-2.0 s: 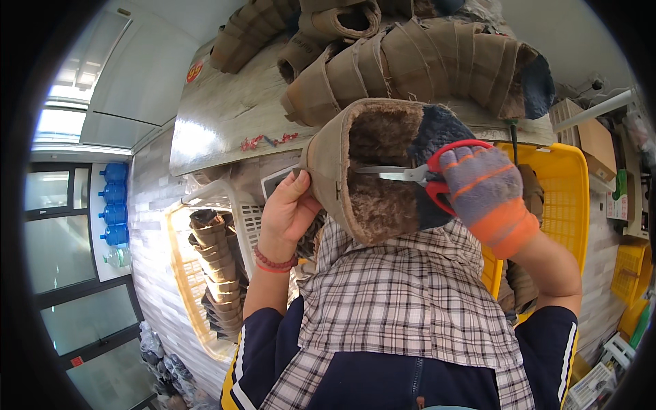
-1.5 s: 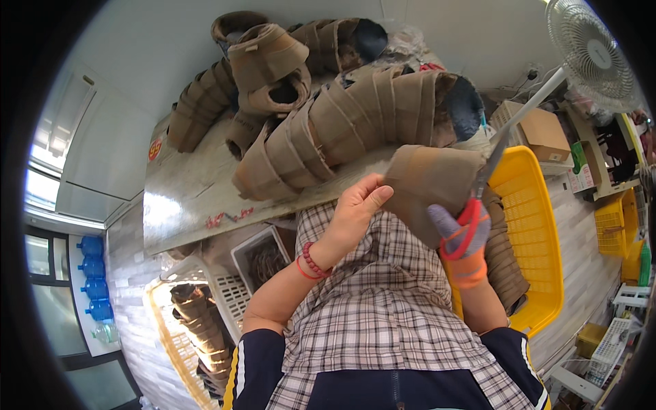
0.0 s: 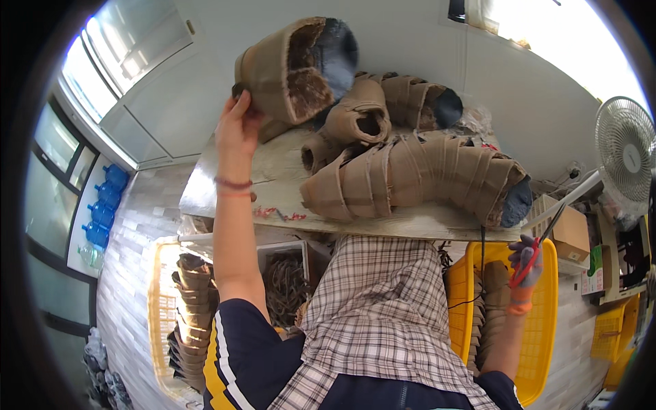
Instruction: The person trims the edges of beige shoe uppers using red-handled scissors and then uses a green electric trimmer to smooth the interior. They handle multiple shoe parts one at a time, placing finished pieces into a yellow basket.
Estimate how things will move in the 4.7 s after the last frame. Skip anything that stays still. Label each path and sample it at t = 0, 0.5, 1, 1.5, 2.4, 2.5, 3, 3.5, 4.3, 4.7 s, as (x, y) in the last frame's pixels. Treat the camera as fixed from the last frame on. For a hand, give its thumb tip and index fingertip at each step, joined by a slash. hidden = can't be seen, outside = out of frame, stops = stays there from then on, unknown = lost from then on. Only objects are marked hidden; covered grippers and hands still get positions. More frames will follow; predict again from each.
red-handled scissors: (536, 246) (426, 241) (397, 241) (401, 236) (528, 208) (530, 189) (522, 199) (535, 225) (402, 228) (422, 228)
beige fur-lined shoe upper: (297, 70) (372, 228) (369, 236) (375, 234) (518, 202) (513, 192) (510, 192) (515, 194) stops
beige fur-lined shoe upper: (359, 113) (359, 113) (359, 113) (359, 113) (359, 113) (359, 113) (365, 110) (318, 82) (378, 226) (382, 226)
nested stack of beige shoe uppers: (405, 172) (405, 172) (405, 172) (405, 172) (431, 167) (426, 163) stops
left hand: (247, 96)/(249, 86) (304, 231)/(312, 224) (314, 238)/(320, 235) (319, 236)/(326, 233) (388, 162)/(387, 145) (390, 168)/(390, 154) (361, 140)/(364, 132) (282, 98)/(288, 92) (311, 223)/(328, 212) (314, 223)/(333, 213)
right hand: (527, 247)/(524, 235) (440, 253)/(445, 238) (412, 253)/(419, 235) (422, 245)/(425, 231) (514, 204)/(522, 193) (509, 194)/(514, 181) (517, 196)/(512, 195) (528, 222)/(525, 215) (413, 239)/(424, 221) (435, 239)/(444, 224)

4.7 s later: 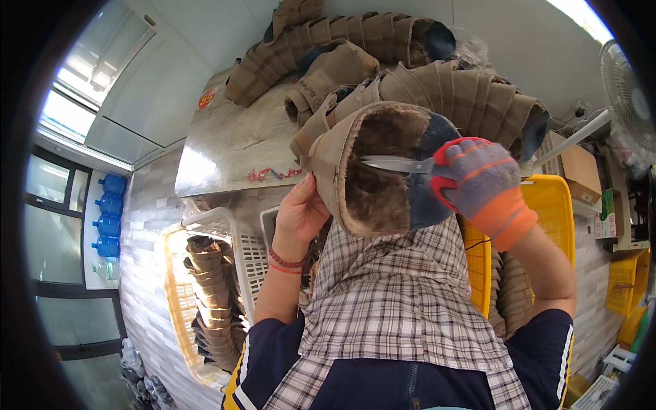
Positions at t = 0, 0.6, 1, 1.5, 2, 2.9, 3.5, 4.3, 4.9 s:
red-handled scissors: (428, 167) (462, 160) (465, 159) (467, 157) (472, 169) (510, 186) (570, 190) (537, 112) (517, 138)
beige fur-lined shoe upper: (381, 169) (393, 173) (393, 170) (397, 172) (396, 173) (402, 176) (566, 176) (534, 120) (508, 131)
nested stack of beige shoe uppers: (420, 88) (420, 88) (420, 88) (420, 88) (420, 88) (420, 88) (420, 88) (405, 96) (388, 116)
left hand: (306, 176)/(325, 162) (320, 175)/(340, 165) (318, 174)/(338, 165) (324, 171)/(344, 166) (328, 173)/(347, 166) (333, 173)/(352, 164) (385, 150)/(384, 136) (282, 137)/(293, 129) (245, 170)/(252, 164)
right hand: (445, 179)/(453, 161) (473, 171)/(479, 154) (477, 170)/(482, 151) (479, 167)/(482, 149) (478, 179)/(484, 163) (489, 199)/(490, 189) (543, 179)/(556, 172) (518, 122)/(517, 110) (496, 146)/(498, 135)

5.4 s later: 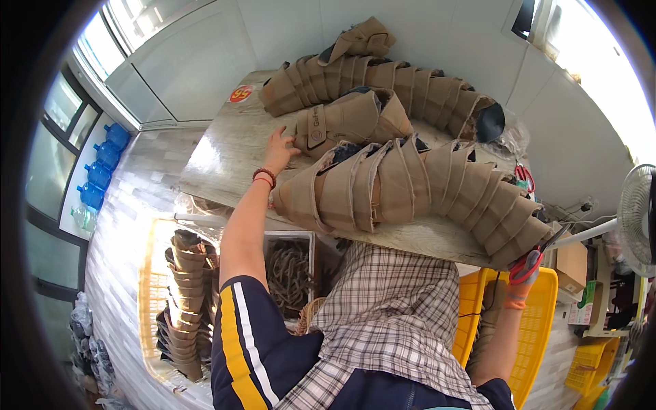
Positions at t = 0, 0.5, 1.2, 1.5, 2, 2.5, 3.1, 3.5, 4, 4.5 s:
red-handled scissors: (536, 255) (539, 280) (441, 299) (428, 299) (439, 306) (519, 331) (540, 349) (484, 329) (479, 320) hidden
beige fur-lined shoe upper: (343, 121) (245, 119) (406, 287) (414, 288) (431, 287) (487, 297) (507, 319) (503, 314) (498, 317) (499, 317)
nested stack of beige shoe uppers: (410, 182) (424, 172) stops
left hand: (291, 149)/(288, 132) (184, 124)/(194, 118) (326, 235)/(345, 238) (320, 247)/(339, 241) (330, 244)/(350, 236) (469, 308)/(479, 298) (477, 325)/(481, 301) (468, 318)/(475, 297) stops
right hand: (535, 252)/(527, 244) (543, 271)/(533, 260) (448, 312)/(460, 300) (436, 312)/(449, 299) (447, 319)/(458, 308) (485, 336)/(504, 305) (514, 348)/(527, 323) (477, 335)/(488, 323) (466, 330)/(487, 307) (478, 336)/(494, 324)

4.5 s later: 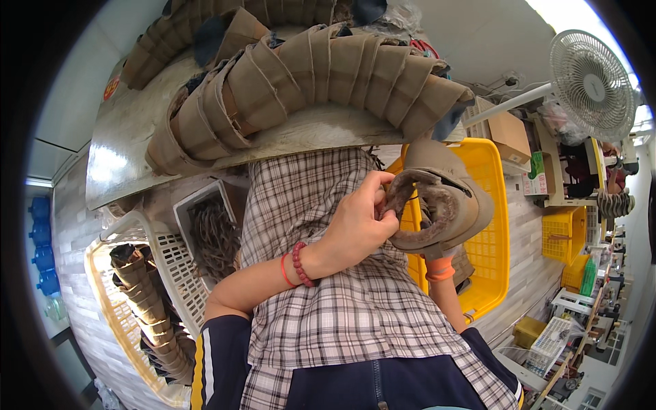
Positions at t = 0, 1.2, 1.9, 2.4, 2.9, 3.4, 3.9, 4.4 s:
red-handled scissors: hidden (508, 186) (449, 111) (481, 149) (476, 172) (432, 193) (332, 210) (315, 233)
beige fur-lined shoe upper: (439, 200) (469, 173) (452, 97) (456, 104) stops
beige fur-lined shoe upper: (231, 38) (231, 38) (231, 38) (237, 31) outside (296, 127) (299, 211) (289, 225)
nested stack of beige shoe uppers: (302, 70) (302, 70) (302, 70) (321, 65) stops
left hand: (392, 214)/(393, 185) (415, 131)/(418, 120) (366, 44)/(364, 29) (245, 27)/(237, 35) (180, 2)/(168, 13) (226, 208)/(231, 197) (249, 237)/(270, 228) (253, 245)/(256, 239)
right hand: (428, 228)/(442, 210) (479, 180)/(488, 165) (438, 98)/(442, 95) (475, 143)/(467, 138) (468, 167)/(463, 162) (426, 188)/(422, 188) (343, 218)/(345, 206) (331, 239)/(336, 223)

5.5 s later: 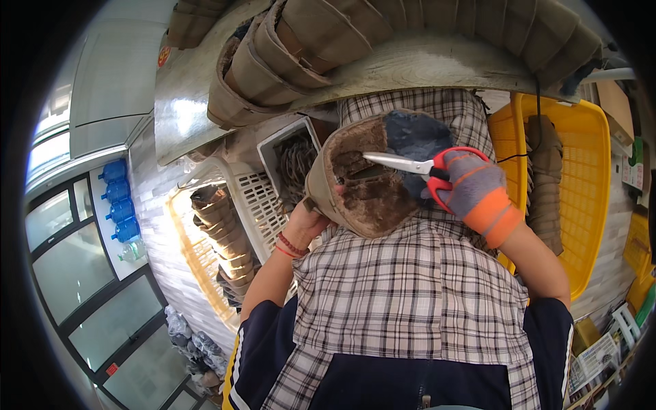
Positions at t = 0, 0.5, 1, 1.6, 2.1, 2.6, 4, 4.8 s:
red-handled scissors: (427, 168) (491, 107) (432, 62) (430, 66) stops
beige fur-lined shoe upper: (377, 172) (360, 168) (331, 167) (460, 134) (574, 75) (587, 67) outside (532, 1)
nested stack of beige shoe uppers: (390, 20) (390, 20) (390, 20) (390, 20) outside outside outside outside
left hand: (334, 196)/(338, 188) (314, 194)/(319, 182) (304, 216)/(311, 192) (410, 153)/(423, 142) outside (181, 89)/(185, 90) (183, 109)/(189, 94) (183, 82)/(197, 65)
right hand: (435, 183)/(443, 168) (492, 123)/(504, 112) (444, 68)/(441, 49) (476, 188)/(477, 151) (579, 69)/(575, 60) (575, 45)/(569, 32) unknown

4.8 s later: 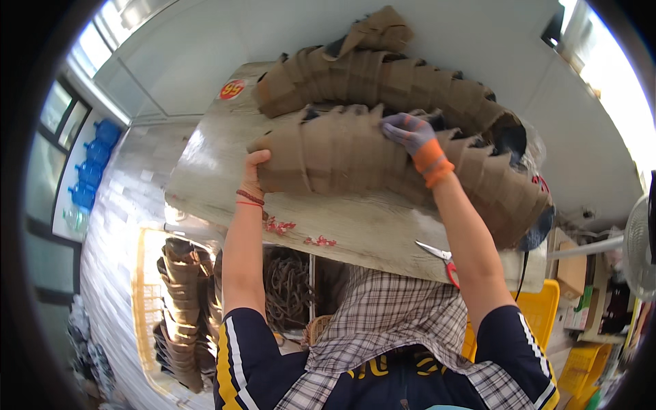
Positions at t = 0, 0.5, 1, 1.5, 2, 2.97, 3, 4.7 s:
beige fur-lined shoe upper: (530, 220) (530, 220) (526, 198) (518, 198) (490, 187) (482, 168) (480, 167) hidden
nested stack of beige shoe uppers: (395, 156) (398, 155) (396, 144) (392, 139) (361, 160) (315, 177) (308, 178) (208, 291)
left hand: (257, 155)/(272, 146) (243, 163)/(247, 156) (254, 139)/(266, 134) (269, 135)/(286, 130) (231, 188)/(252, 171) (206, 264)/(215, 237) (198, 282)/(205, 253) (177, 278)/(172, 272)
right hand: (380, 126)/(377, 122) (495, 183)/(508, 178) (497, 183)/(495, 170) (490, 179)/(485, 167) (475, 183)/(465, 175) (465, 160)/(455, 143) (459, 159)/(449, 143) (441, 254)/(443, 244)

